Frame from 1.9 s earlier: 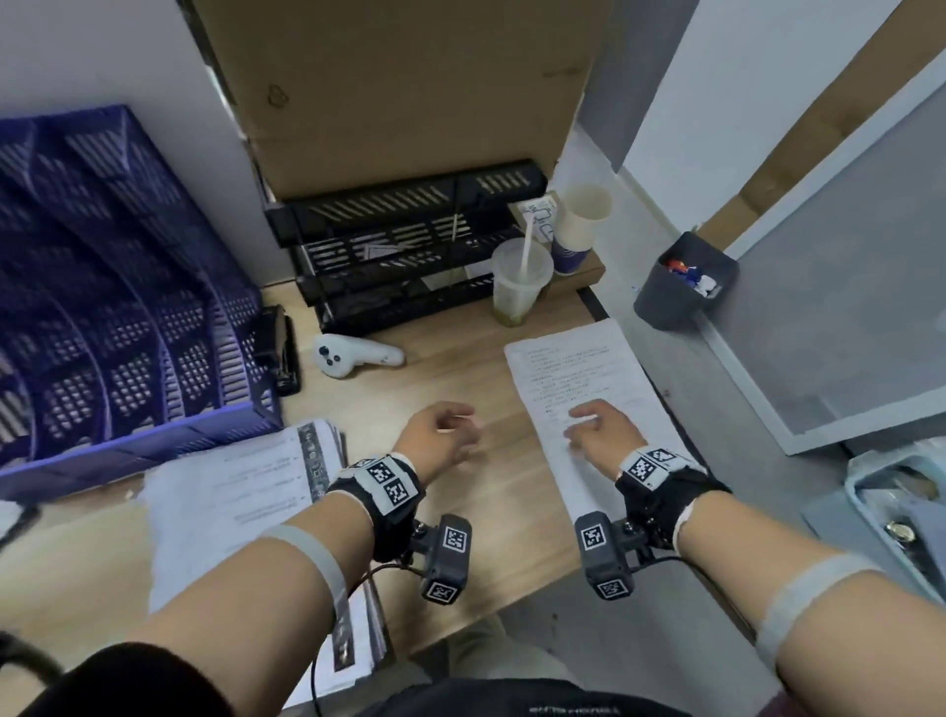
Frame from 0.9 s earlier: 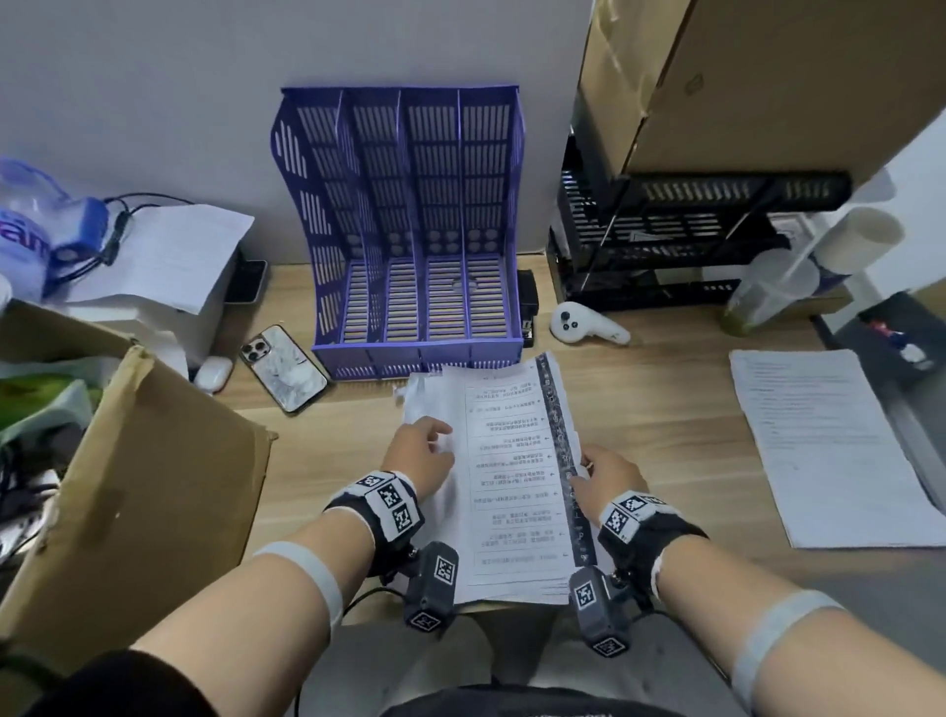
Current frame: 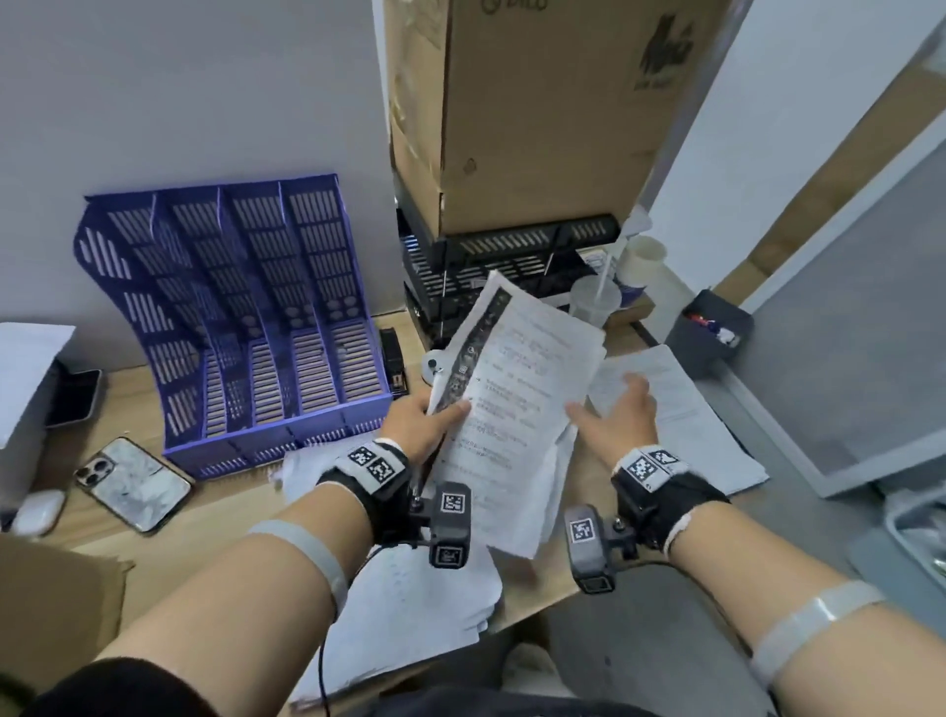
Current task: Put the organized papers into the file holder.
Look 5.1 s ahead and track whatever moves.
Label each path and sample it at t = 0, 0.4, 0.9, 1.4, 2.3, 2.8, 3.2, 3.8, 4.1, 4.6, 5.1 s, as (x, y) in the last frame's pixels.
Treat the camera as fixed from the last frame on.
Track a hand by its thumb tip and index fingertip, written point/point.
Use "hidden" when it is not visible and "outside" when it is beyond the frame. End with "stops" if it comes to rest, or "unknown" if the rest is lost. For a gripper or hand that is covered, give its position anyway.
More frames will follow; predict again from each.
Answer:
papers with black stripe: (510, 407) (557, 439) (549, 446) stops
table form papers: (399, 591) (399, 591) (399, 591) (391, 530) (320, 554) (264, 587) (200, 611) (192, 593) stops
faintly printed form papers: hidden hidden hidden hidden (354, 497) (354, 497) (354, 497) (346, 556) (400, 536) (439, 522) (386, 532)
left hand: (478, 402)/(463, 420) (507, 442)/(504, 445) (427, 459)/(430, 451) (335, 520)/(313, 508) (262, 555)/(265, 531) (182, 590)/(173, 584) (214, 576)/(206, 534) (303, 582)/(283, 549) (314, 569)/(299, 538) (371, 544)/(350, 517) (333, 537)/(341, 524)
right hand: (563, 405)/(622, 380) (612, 458)/(602, 435) (547, 466)/(544, 458) (460, 518)/(464, 512) (404, 537)/(404, 528) (346, 564)/(373, 518) (327, 584)/(325, 554) (408, 544)/(434, 536) (469, 511)/(475, 506) (516, 493)/(509, 491) (443, 508)/(437, 490)

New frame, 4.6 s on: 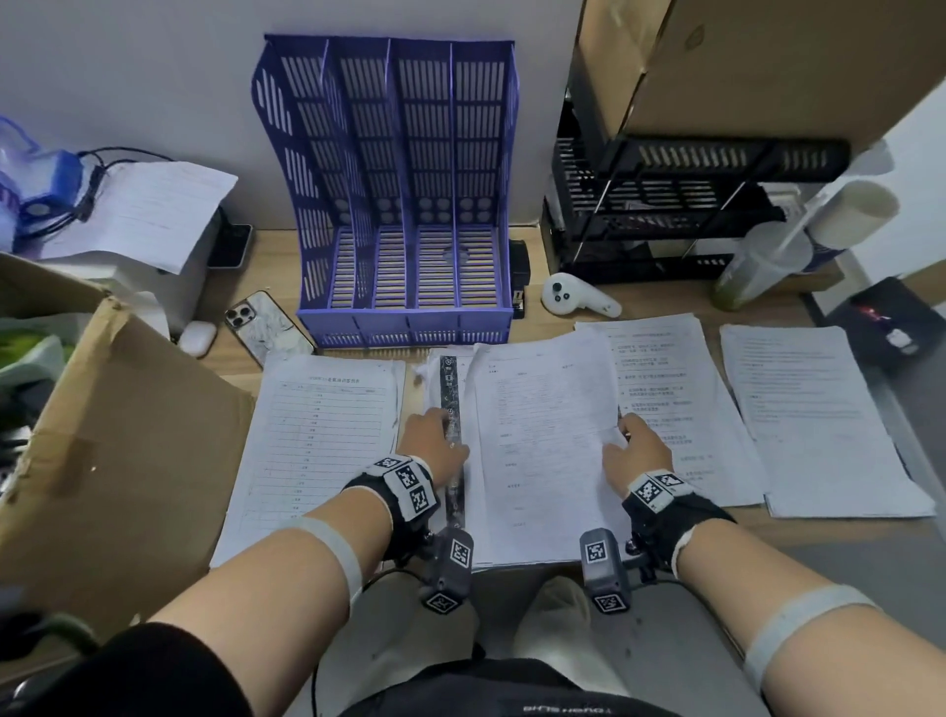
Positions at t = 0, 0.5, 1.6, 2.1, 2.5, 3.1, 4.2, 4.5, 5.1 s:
faintly printed form papers: (544, 448) (490, 442) (311, 437) stops
papers with two black stripes: (448, 407) hidden (516, 457) (540, 444) (560, 454) (567, 455) (691, 410) (677, 405) (677, 405)
grid table sheets: hidden hidden hidden hidden hidden (477, 399) (477, 399) (477, 399) (523, 450)
left hand: (465, 449)/(448, 418) (437, 431)/(443, 422) (455, 448)/(461, 445) (485, 431)/(456, 411) (491, 441)/(492, 414) (520, 404)/(522, 419) (591, 395)/(567, 378) (463, 425)/(436, 399) (439, 432)/(435, 418)
right hand: (622, 444)/(615, 440) (546, 436)/(541, 416) (577, 479)/(596, 465) (635, 458)/(625, 445) (639, 468)/(620, 446) (625, 452)/(650, 419) (763, 427)/(749, 405) (662, 434)/(661, 427) (587, 457)/(593, 450)

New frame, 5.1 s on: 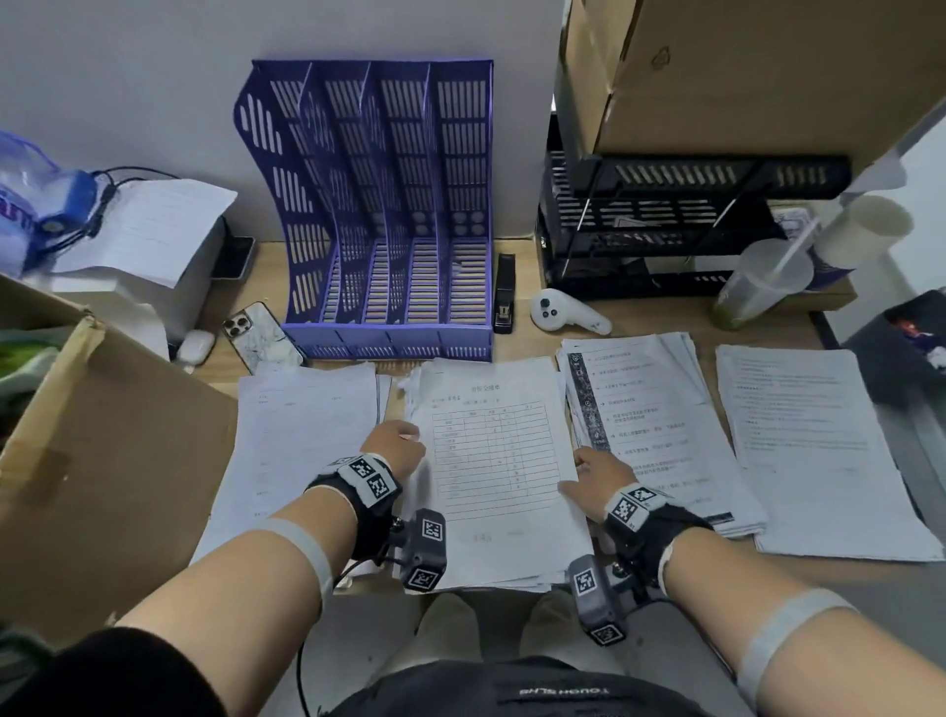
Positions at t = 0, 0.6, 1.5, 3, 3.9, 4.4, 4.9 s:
grid table sheets: (495, 470) (511, 445) (409, 462) (309, 427) stops
document with title cover: hidden hidden (515, 407) (517, 479) (661, 371) (788, 421) (817, 439)
left hand: (415, 448)/(414, 433) (450, 426)/(434, 438) (358, 418)/(363, 417) (508, 405)/(507, 374) (623, 347)/(613, 343) (744, 406)/(734, 396) (720, 421)/(706, 404)
right hand: (561, 480)/(569, 473) (603, 460)/(597, 465) (463, 479)/(474, 443) (595, 481)/(583, 473) (753, 401)/(832, 409) (885, 496)/(878, 461) (916, 454)/(934, 435)

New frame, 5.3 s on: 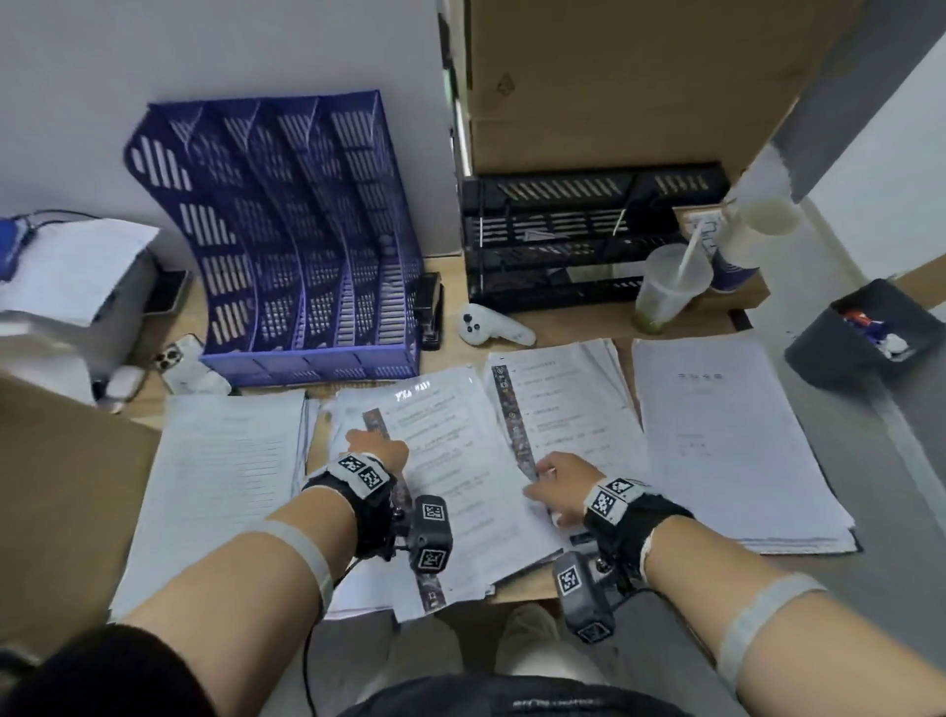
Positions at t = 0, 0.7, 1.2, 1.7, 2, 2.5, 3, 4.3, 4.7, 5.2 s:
glossy sheet with black stripe: (451, 480) (447, 460) (539, 435) (574, 438) stops
paragraph text pages: hidden (414, 491) (414, 491) (414, 491) (414, 491) (418, 498) (419, 475) (743, 420) (735, 430) (735, 430)
mostly blank printed pages: hidden hidden hidden hidden hidden hidden hidden (427, 449) (427, 449) (351, 508)
left hand: (400, 453)/(368, 454) (410, 440)/(372, 440) (479, 416)/(490, 420) (359, 454)/(353, 432) (334, 481)/(338, 463) (354, 488)/(353, 483) (354, 476)/(324, 476) (670, 424)/(673, 407) (455, 421)/(464, 412) (332, 488)/(331, 477)
right hand: (527, 490)/(538, 483) (539, 489)/(527, 472) (617, 476)/(609, 451) (507, 501)/(514, 495) (460, 515)/(481, 510) (484, 517)/(483, 517) (463, 493)/(478, 482) (864, 456)/(853, 440) (575, 456)/(568, 457) (463, 517)/(476, 514)

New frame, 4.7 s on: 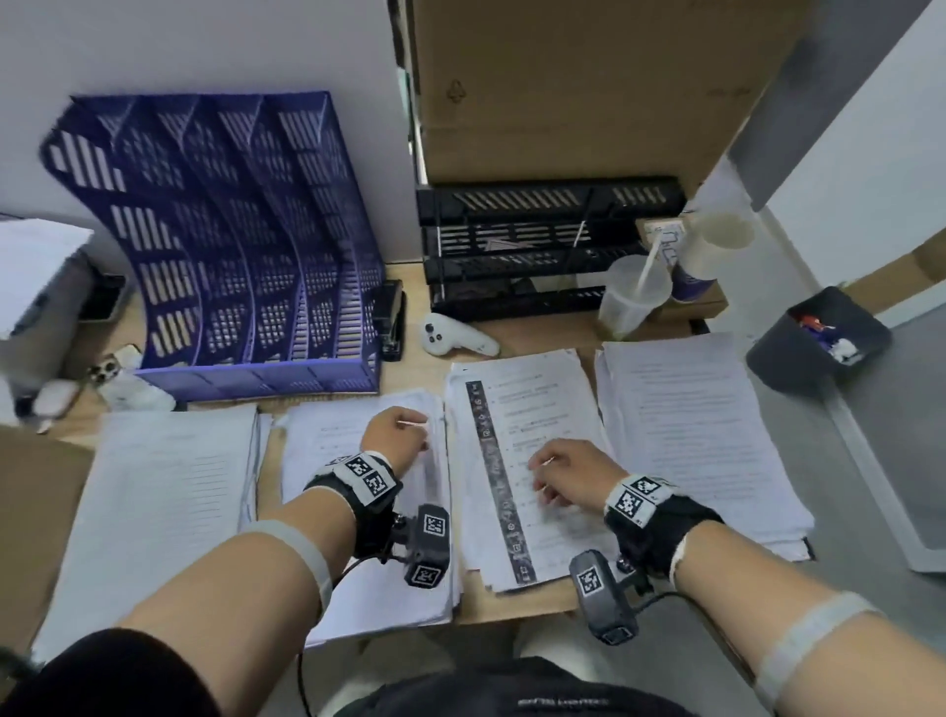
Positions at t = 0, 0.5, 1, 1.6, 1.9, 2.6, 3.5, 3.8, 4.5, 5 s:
mostly blank printed pages: (362, 503) (281, 544) (306, 546) (306, 533) (312, 533) (640, 466) (613, 472) stops
densely printed sheet: hidden hidden hidden hidden (379, 429) (379, 429) (379, 429) (411, 512) (447, 496) (388, 498)
text pages with handwritten marks: hidden hidden hidden hidden hidden hidden hidden hidden (275, 499) (250, 463)
left hand: (417, 436)/(426, 426) (286, 508)/(286, 497) (302, 503)/(301, 489) (333, 492)/(327, 488) (343, 489)/(345, 498) (569, 442)/(575, 435) (319, 453)/(296, 446) (300, 490)/(277, 467) (209, 474)/(231, 450) (167, 461)/(182, 446)
right hand: (539, 471)/(532, 472) (425, 536)/(437, 533) (480, 520)/(470, 526) (470, 530)/(464, 534) (456, 517)/(478, 499) (738, 495)/(741, 456) (435, 527)/(460, 542) (452, 531)/(456, 528) (499, 500)/(494, 483) (412, 457)/(437, 450)

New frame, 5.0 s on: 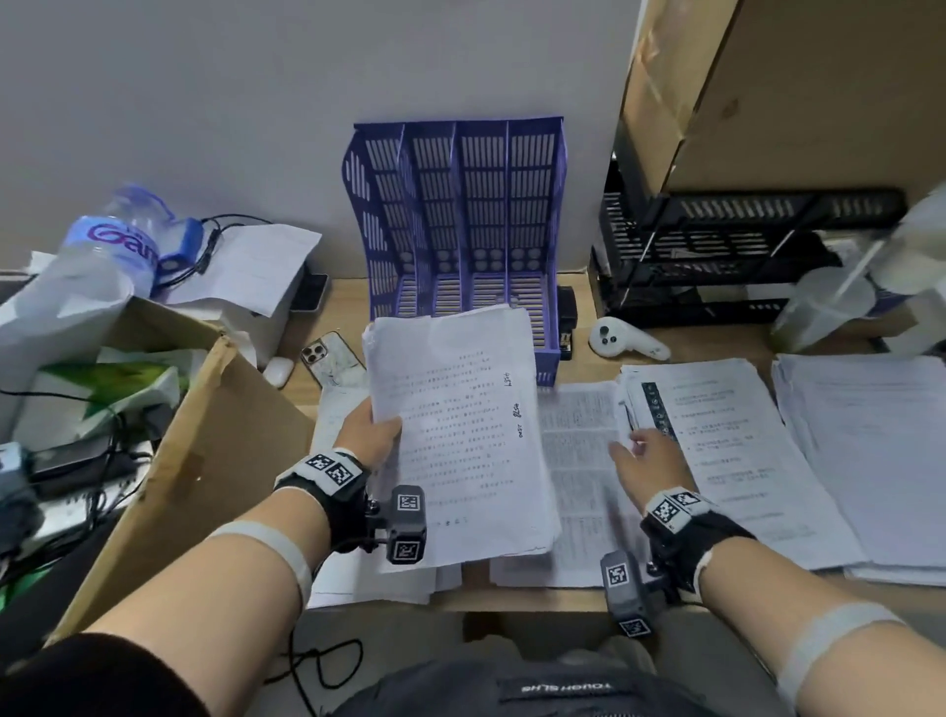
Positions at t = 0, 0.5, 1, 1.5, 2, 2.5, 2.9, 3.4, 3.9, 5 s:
text pages with handwritten marks: (458, 436) (550, 482) (582, 483) (645, 486) (724, 384) (899, 439) (901, 448) (901, 448) (901, 448) hidden
titled text pages: hidden hidden hidden (580, 441) (580, 441) (580, 441) (580, 441) (580, 441) (570, 478) outside
left hand: (396, 427)/(405, 415) (484, 460)/(482, 455) (469, 453)/(464, 437) (629, 406)/(643, 371) (668, 334)/(662, 348) (825, 428)/(832, 423) (784, 416)/(774, 409) (488, 473)/(468, 460) (495, 476)/(483, 463) (850, 428)/(850, 414)
right hand: (608, 442)/(624, 440) (617, 508)/(616, 491) (670, 499)/(667, 487) (704, 401)/(667, 397) (818, 407)/(910, 402) outside outside (615, 498)/(623, 499) (634, 483)/(626, 478) outside

